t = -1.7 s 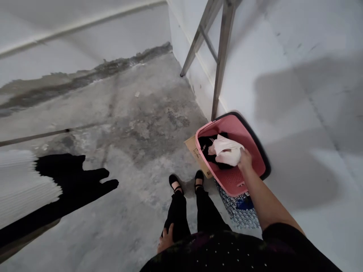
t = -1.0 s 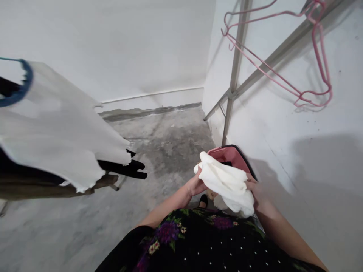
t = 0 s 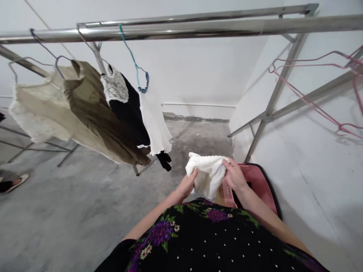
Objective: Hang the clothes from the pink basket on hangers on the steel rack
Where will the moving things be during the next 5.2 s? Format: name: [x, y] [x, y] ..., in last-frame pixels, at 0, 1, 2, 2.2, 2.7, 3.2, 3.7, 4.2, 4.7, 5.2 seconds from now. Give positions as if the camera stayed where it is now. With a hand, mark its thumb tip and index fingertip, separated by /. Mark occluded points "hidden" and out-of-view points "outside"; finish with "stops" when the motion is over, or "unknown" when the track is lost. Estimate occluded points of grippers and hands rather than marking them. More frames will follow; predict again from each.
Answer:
white top: [206, 172] [180, 204] [188, 183] [186, 180] [188, 182] [176, 178] [170, 170] [193, 175] [185, 175] [179, 179]
pink wire hanger: [323, 87] [323, 87] [352, 76] [329, 71] [313, 82] [228, 173] [197, 168] [207, 159] [197, 162] [182, 162]
left hand: [198, 169]/[202, 165] [174, 192]/[180, 191] [183, 173]/[183, 170] [181, 171]/[180, 169] [182, 172]/[180, 173] [169, 165]/[164, 173] [192, 170]/[190, 171] [185, 163]/[186, 162] [180, 165]/[180, 162] [159, 173]/[161, 168]
right hand: [220, 161]/[217, 161] [174, 190]/[173, 192] [353, 88]/[349, 82] [358, 67]/[358, 62] [319, 71]/[322, 67] [235, 168]/[233, 168] [199, 165]/[196, 166] [218, 156]/[215, 155] [201, 170]/[196, 163] [208, 173]/[205, 174]

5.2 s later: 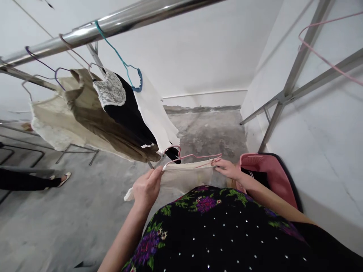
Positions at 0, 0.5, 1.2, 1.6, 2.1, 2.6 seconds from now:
white top: [183, 177] [188, 173] [186, 177] [181, 179] [191, 177] [198, 182]
pink wire hanger: [184, 160] [191, 162] [174, 162] [177, 165] [201, 150] [193, 160]
left hand: [160, 173]/[163, 168] [168, 176]/[171, 172] [156, 175]/[160, 170] [157, 175]/[162, 171] [140, 175]/[144, 177] [162, 170]/[165, 167]
right hand: [214, 169]/[211, 169] [217, 166]/[211, 166] [223, 158]/[216, 148] [214, 163]/[210, 158] [237, 159]/[230, 154] [233, 165]/[227, 164]

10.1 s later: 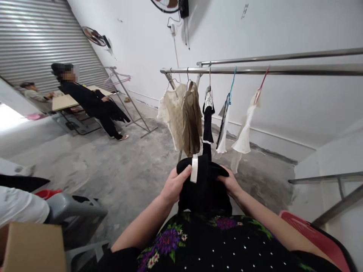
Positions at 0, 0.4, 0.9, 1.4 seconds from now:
black shorts with white stripes: [203, 186] [197, 184] [205, 179] [212, 180]
left hand: [190, 168]/[196, 168] [175, 162]/[176, 162] [155, 160]/[160, 158] [165, 158]/[169, 156]
right hand: [216, 179]/[215, 173] [224, 165]/[225, 162] [239, 160]/[242, 154] [250, 168]/[249, 163]

